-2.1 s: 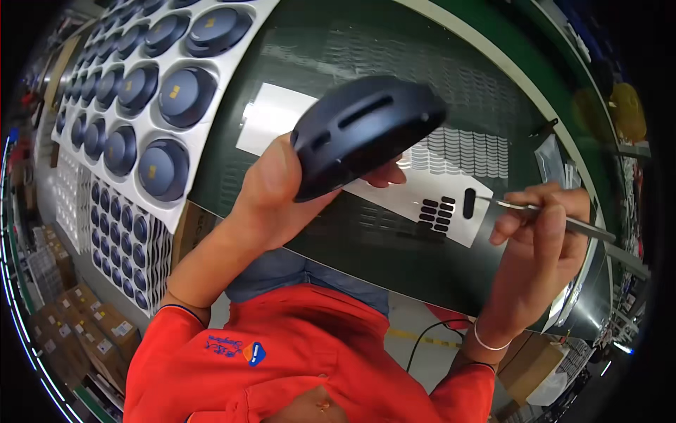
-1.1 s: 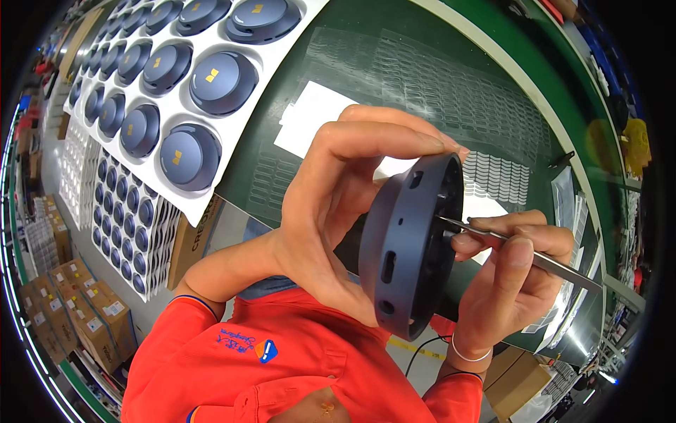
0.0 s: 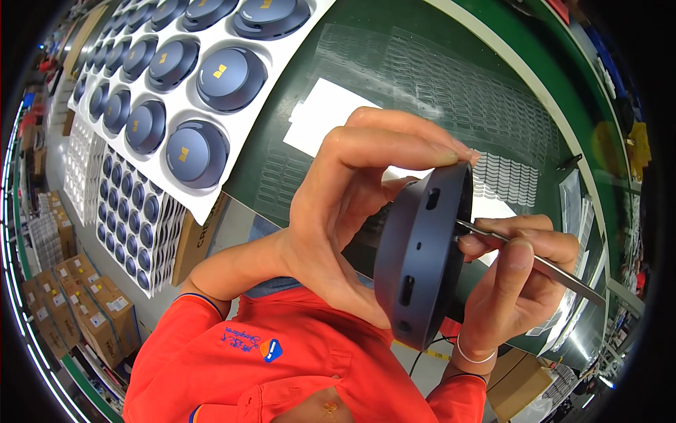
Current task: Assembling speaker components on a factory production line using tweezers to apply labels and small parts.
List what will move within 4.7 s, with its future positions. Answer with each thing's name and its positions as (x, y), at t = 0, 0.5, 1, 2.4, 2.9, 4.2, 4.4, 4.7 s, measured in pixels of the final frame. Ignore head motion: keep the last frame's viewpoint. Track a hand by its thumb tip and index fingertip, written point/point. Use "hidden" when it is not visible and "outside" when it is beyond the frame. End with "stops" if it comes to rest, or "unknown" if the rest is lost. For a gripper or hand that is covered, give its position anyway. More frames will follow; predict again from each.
blue earcup shell with gold logo: (425, 254) (424, 257) (423, 258) (424, 260) (426, 273) (424, 274) (427, 281) (423, 278)
metal tweezers: (533, 260) (532, 261) (535, 249) (524, 290) (517, 314) (572, 306) (572, 304) (572, 297)
left hand: (448, 239)/(427, 144) (449, 242)/(436, 151) (448, 244)/(436, 155) (447, 243)/(441, 159) (445, 252)/(441, 169) (438, 257)/(451, 195) (435, 274)/(451, 208) (434, 256)/(448, 191)
right hand: (527, 242)/(523, 232) (511, 248)/(528, 234) (538, 233)/(519, 229) (508, 282)/(521, 252) (501, 352)/(541, 306) (582, 313)/(574, 248) (585, 304)/(578, 236) (585, 293)/(574, 231)

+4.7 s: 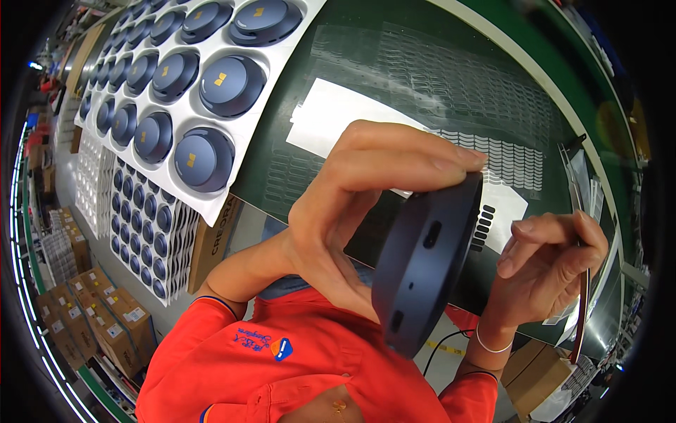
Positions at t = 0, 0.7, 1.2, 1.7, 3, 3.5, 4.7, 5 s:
blue earcup shell with gold logo: (427, 262) (97, 87) (102, 107) (105, 105) hidden hidden hidden hidden
blue earcup shell with gold logo: hidden hidden (107, 73) (116, 67) (386, 250) (425, 229) (448, 160) (438, 145)
metal tweezers: (584, 275) (587, 245) (577, 204) (578, 211) (535, 172) (515, 153) (542, 241) (530, 226)
small curved clear adhesive strip: hidden hidden hidden hidden hidden hidden (444, 205) (433, 192)
left hand: (434, 237)/(437, 167) (99, 121)/(56, 79) (94, 124)/(97, 92) (115, 84)/(122, 58) (374, 288)/(410, 195) (409, 257)/(449, 189) (448, 196)/(432, 98) (440, 177)/(407, 92)
right hand: (597, 270)/(580, 206) (599, 247)/(580, 195) (592, 196)/(560, 165) (585, 182)/(554, 153) (523, 161)/(510, 161) (492, 143)/(489, 145) (537, 236)/(545, 220) (533, 213)/(523, 209)

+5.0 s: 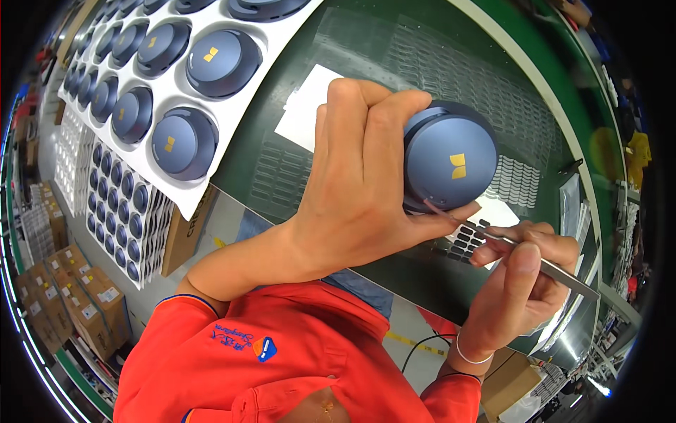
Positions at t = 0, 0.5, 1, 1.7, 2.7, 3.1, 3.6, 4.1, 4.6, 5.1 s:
blue earcup shell with gold logo: (446, 158) (445, 157) (446, 155) (446, 156) (442, 156) (445, 158) (450, 171) (448, 173) (423, 286) (432, 282)
metal tweezers: (530, 257) (532, 249) (529, 245) (524, 240) (502, 273) (470, 295) (488, 273) (492, 268) (541, 229) (529, 222)
small curved clear adhesive strip: (435, 208) (434, 198) (436, 198) (434, 199) (427, 196) (428, 198) (431, 210) (429, 208) (400, 298) (413, 293)
left hand: (440, 189)/(425, 98) (437, 188)/(416, 103) (434, 189)/(417, 103) (431, 191)/(419, 106) (428, 186)/(417, 103) (433, 193)/(416, 104) (438, 194)/(425, 114) (440, 212)/(427, 118) (407, 315)/(450, 251) (420, 305)/(460, 248)
right hand: (537, 247)/(525, 237) (526, 228)/(516, 225) (529, 231)/(520, 222) (523, 225)/(516, 218) (492, 266)/(510, 246) (434, 290)/(479, 281) (465, 293)/(495, 260) (463, 261)/(489, 248) (519, 229)/(525, 216) (505, 225)/(509, 215)

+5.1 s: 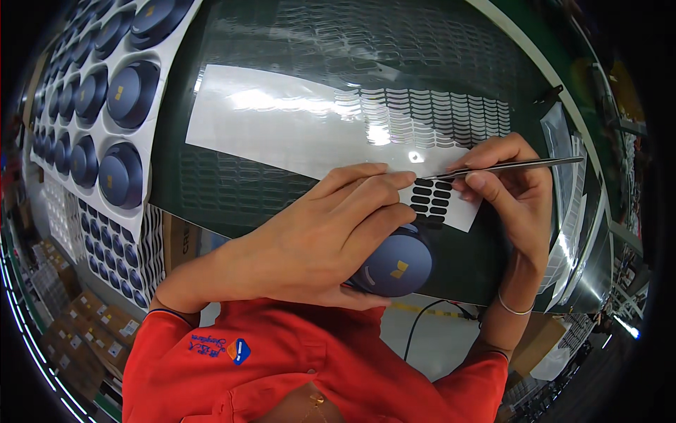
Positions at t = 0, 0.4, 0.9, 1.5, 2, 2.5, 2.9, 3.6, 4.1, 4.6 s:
blue earcup shell with gold logo: (391, 260) (396, 254) (284, 154) (291, 250) (295, 263) (294, 269) (306, 274) (301, 281) (308, 294) (315, 306)
metal tweezers: (505, 166) (535, 177) (536, 255) (505, 245) (507, 249) (512, 253) (493, 319) (454, 358) (411, 317) (462, 349)
small black oval sticker: (425, 182) (459, 186) (358, 183) hidden hidden hidden hidden hidden hidden hidden
left hand: (384, 287)/(413, 215) (388, 285)/(420, 204) (224, 298)/(346, 79) (356, 252)/(259, 91) (357, 251)/(260, 94) (361, 267)/(260, 92) (358, 253)/(275, 104) (332, 260)/(274, 124) (342, 260)/(313, 126) (334, 271)/(336, 150)
right hand: (473, 175)/(476, 162) (526, 185)/(530, 169) (498, 244)/(533, 211) (466, 232)/(502, 199) (484, 234)/(492, 203) (463, 233)/(498, 202) (448, 302)/(478, 260) (383, 319)/(451, 303) (377, 335)/(421, 346) (429, 416)/(480, 364)

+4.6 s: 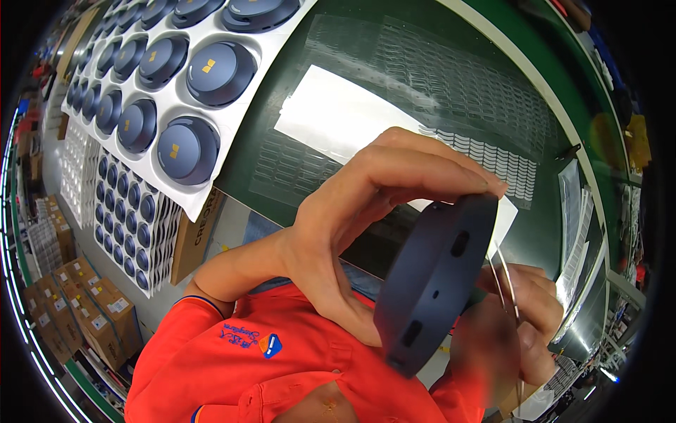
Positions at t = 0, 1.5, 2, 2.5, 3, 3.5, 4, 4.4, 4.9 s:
blue earcup shell with gold logo: (436, 281) (429, 269) (429, 271) (433, 271) (433, 270) (434, 273) (436, 276) (437, 278) (441, 289)
metal tweezers: (513, 317) (487, 334) (492, 334) (497, 335) (492, 341) (494, 344) (462, 370) (453, 383) (536, 335)
left hand: (454, 256)/(467, 180) (441, 255)/(449, 158) (438, 255)/(448, 162) (443, 249)/(449, 154) (453, 245)/(458, 156) unknown
right hand: (489, 375)/(527, 324) (437, 346)/(478, 304) unknown

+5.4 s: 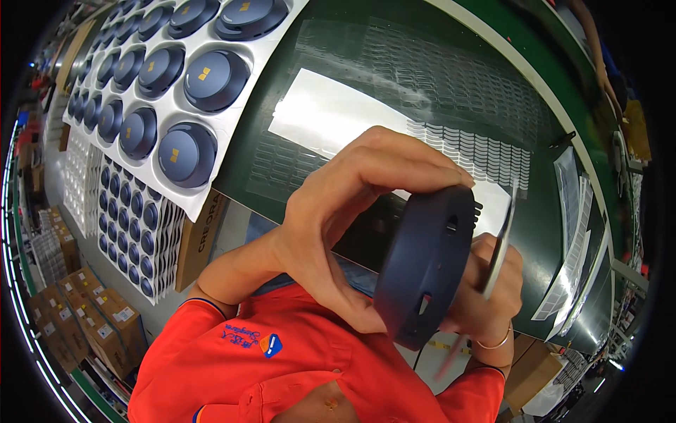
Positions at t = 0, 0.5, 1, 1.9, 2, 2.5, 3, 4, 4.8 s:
blue earcup shell with gold logo: (425, 265) (421, 264) (407, 254) (98, 73) (102, 68) hidden hidden (92, 79) hidden
blue earcup shell with gold logo: hidden hidden hidden (111, 37) (111, 37) hidden hidden (97, 37) (394, 262)
metal tweezers: (494, 270) (568, 307) (574, 274) (567, 188) (573, 192) (576, 206) (571, 220) (577, 217) (544, 186)
left hand: (413, 280)/(439, 178) (425, 253)/(439, 165) (424, 242)/(428, 148) (88, 92)/(94, 60) (89, 85)/(97, 57) (163, 12)/outside (146, 28)/(149, 6) (106, 44)/(92, 37) (372, 291)/(410, 209)
right hand: (414, 292)/(431, 262) (565, 334)/(584, 263) (576, 290)/(578, 208) (586, 184)/(564, 152) (593, 190)/(572, 159) (583, 178)/(569, 153) (578, 185)/(566, 157) (577, 196)/(573, 150) (529, 176)/(521, 171)

